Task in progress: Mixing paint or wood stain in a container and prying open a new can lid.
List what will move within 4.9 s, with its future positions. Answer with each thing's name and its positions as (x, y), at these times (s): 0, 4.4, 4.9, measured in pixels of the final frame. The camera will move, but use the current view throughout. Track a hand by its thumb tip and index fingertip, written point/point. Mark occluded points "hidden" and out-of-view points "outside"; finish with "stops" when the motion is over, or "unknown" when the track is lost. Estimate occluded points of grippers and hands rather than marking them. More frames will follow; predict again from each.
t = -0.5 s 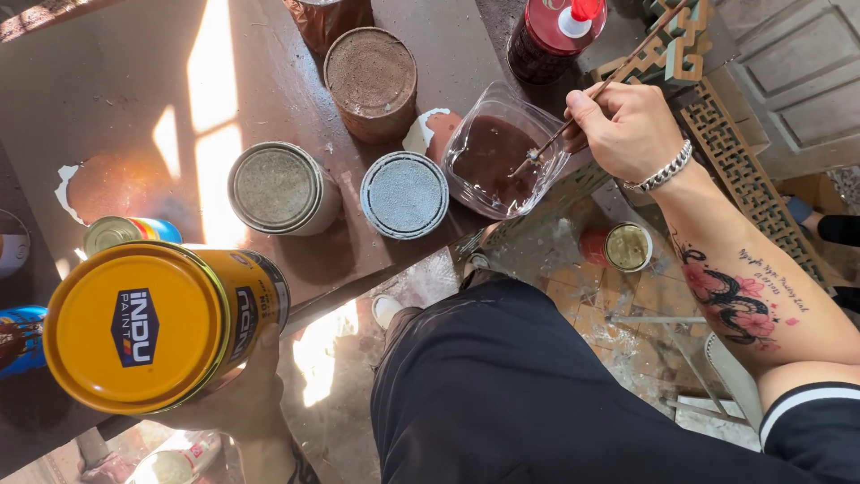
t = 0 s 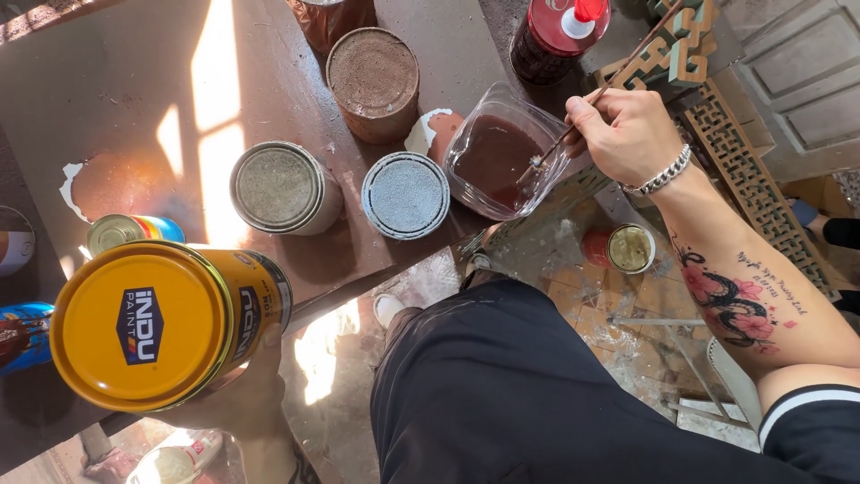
yellow INDU paint can: (168, 324) (42, 454) (42, 454)
left hand: (261, 322)/(121, 356) (216, 448)/(253, 428) (220, 441)/(255, 424)

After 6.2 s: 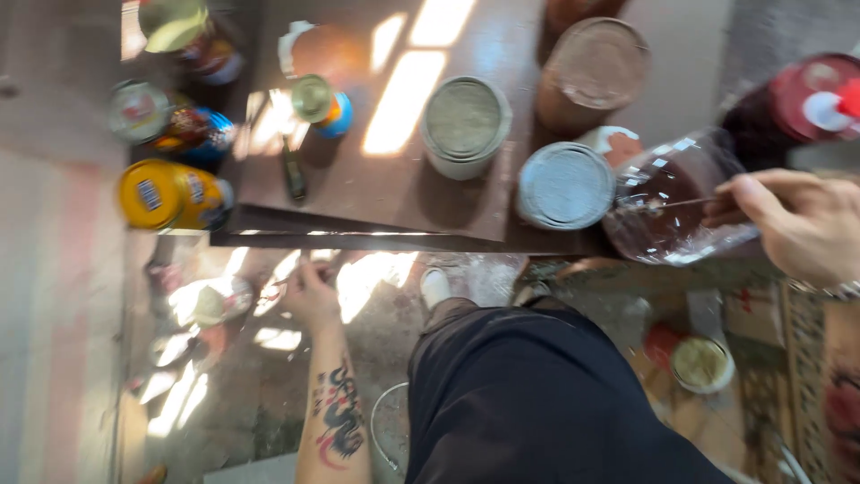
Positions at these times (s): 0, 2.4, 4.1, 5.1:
long thin stirring rod: (732, 196) outside outside (797, 207)
left hand: (305, 260)/(327, 267) (311, 240)/(333, 251) stops
right hand: (750, 177)/(736, 196) outside outside (752, 193)/(767, 193)

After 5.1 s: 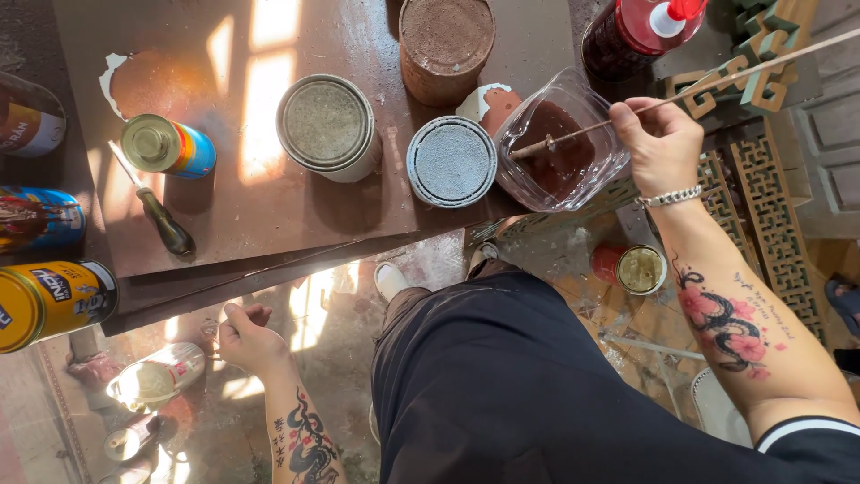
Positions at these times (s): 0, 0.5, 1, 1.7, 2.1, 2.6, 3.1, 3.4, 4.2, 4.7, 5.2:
long thin stirring rod: (658, 104) (573, 49) (573, 49) (573, 49) (573, 49) hidden hidden hidden hidden hidden hidden
clear plastic mixing container: (562, 142) (562, 142) (570, 87) (564, 53) (537, 57) stops
blue and yellow can with brown drips: (39, 221) (39, 221) (39, 221) (39, 221) (39, 221) (39, 221) (29, 233) (56, 228) outside outside (53, 254)
left hand: (224, 309)/(256, 310) (236, 302)/(264, 305) (230, 303)/(258, 306) (249, 314)/(268, 308) (146, 369)/(141, 368) (37, 280)/outside (21, 258)/outside outside outside outside (49, 334)/outside
right hand: (611, 109)/(626, 104) (519, 230)/(620, 144) (527, 161)/(641, 82) (578, 138)/(615, 65) (554, 187)/(567, 194) (404, 234)/(437, 276) (365, 262)/(389, 292) (364, 264)/(387, 286) (351, 259)/(377, 278) (353, 261)/(378, 277) (320, 265)/(325, 258)

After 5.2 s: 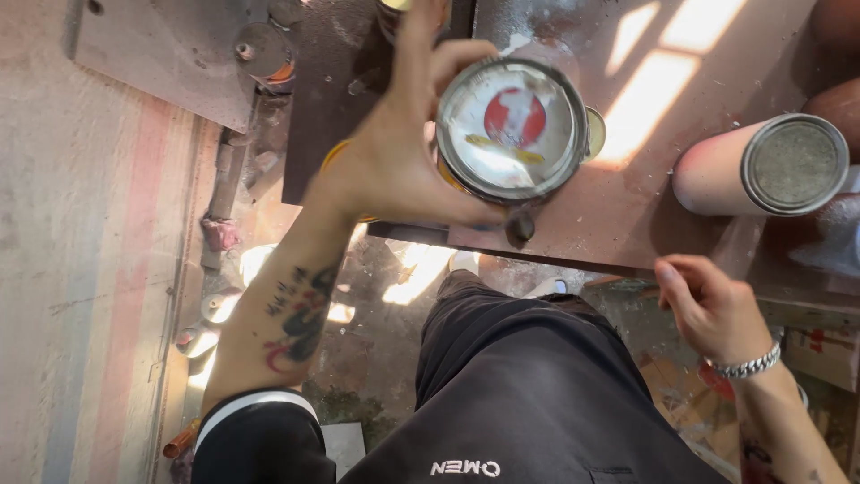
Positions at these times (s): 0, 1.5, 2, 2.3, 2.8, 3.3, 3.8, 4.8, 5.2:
blue and yellow can with brown drips: (511, 132) (645, 230) (657, 224) (637, 216) (643, 204) (642, 208) (650, 211) (640, 201) (635, 207)
dark-handled screwdriver: (520, 226) (520, 226) (520, 226) (508, 159) (553, 238) (564, 228) (553, 227) (553, 191) (563, 190)
left hand: (498, 212)/outside (645, 270)/(638, 186) (579, 260)/(608, 188) (521, 184)/(505, 160) (532, 263)/(554, 217) (536, 242)/(566, 216) (522, 247)/(558, 218) (541, 201)/(564, 186) (547, 200)/(558, 188)
right hand: (663, 275)/(659, 268) (628, 190)/(647, 188) (654, 248)/(673, 146) (652, 270)/(634, 160) (630, 251)/(665, 135) (624, 255)/(662, 138) (629, 251)/(661, 146) (623, 250)/(671, 137) (622, 251)/(665, 152)

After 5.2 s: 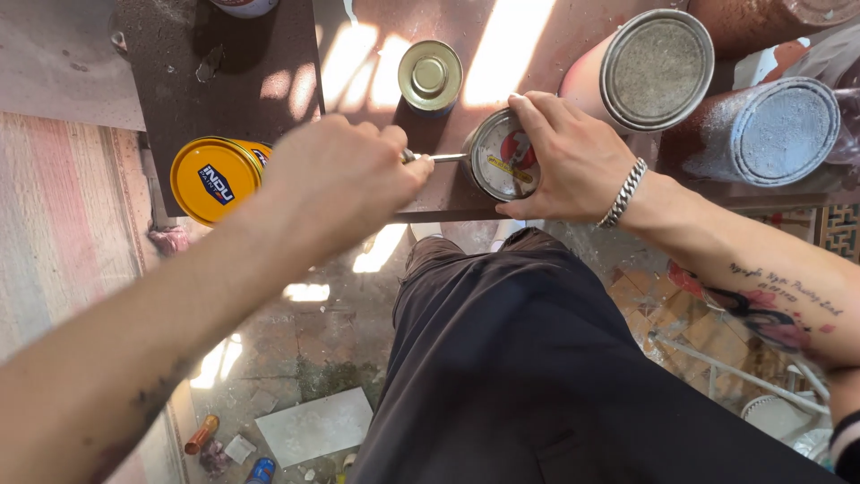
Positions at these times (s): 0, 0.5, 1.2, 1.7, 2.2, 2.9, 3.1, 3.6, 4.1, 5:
blue and yellow can with brown drips: (507, 156) (506, 163) (492, 123) (486, 126) (486, 132) (489, 137) (491, 135) (492, 141) (497, 153) (506, 146)
dark-handled screwdriver: (414, 157) (406, 173) (402, 186) (404, 185) (400, 174) (399, 161) (405, 158) (400, 161) (409, 177) (383, 150)
left hand: (394, 173)/(410, 157) (405, 187)/(422, 174) (388, 222)/(404, 172) (380, 215)/(405, 167) (373, 196)/(400, 153) (381, 178)/(397, 150) (399, 170)/(365, 164) (402, 174)/(377, 168) (385, 194)/(400, 168) (386, 164)/(385, 153)
right hand: (506, 205)/(515, 90) (502, 214)/(512, 105) (493, 197)/(492, 44) (482, 182)/(482, 57) (485, 186)/(481, 62) (490, 192)/(484, 67) (492, 193)/(490, 64) (492, 189)/(484, 75) (497, 208)/(492, 96) (525, 222)/(469, 111)

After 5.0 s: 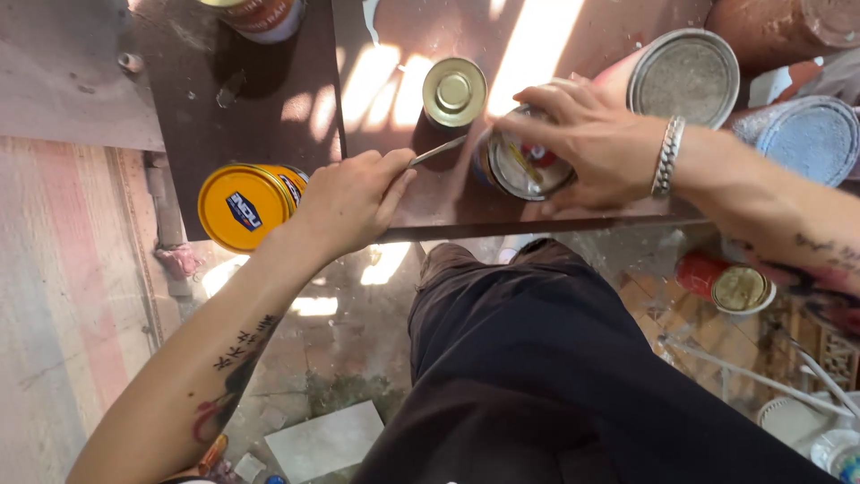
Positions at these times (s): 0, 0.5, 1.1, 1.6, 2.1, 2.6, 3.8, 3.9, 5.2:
blue and yellow can with brown drips: (525, 155) (525, 153) (527, 158) (522, 160) (524, 153) (519, 155) (519, 174) stops
dark-handled screwdriver: (408, 161) (402, 167) (414, 179) (422, 185) (413, 160) (379, 120) (391, 183) (389, 193) (367, 191)
left hand: (408, 174)/(406, 164) (427, 169)/(450, 143) (452, 178)/(445, 167) (454, 183)/(461, 168) (419, 167)/(433, 152) (444, 121)/(407, 123) (448, 183)/(405, 199) (448, 187)/(426, 187) (452, 192)/(441, 194)
right hand: (544, 228)/(488, 121) (514, 205)/(543, 89) (515, 202)/(533, 96) (515, 206)/(531, 98) (559, 231)/(516, 98) (550, 214)/(522, 90) (497, 224)/(558, 116) stops

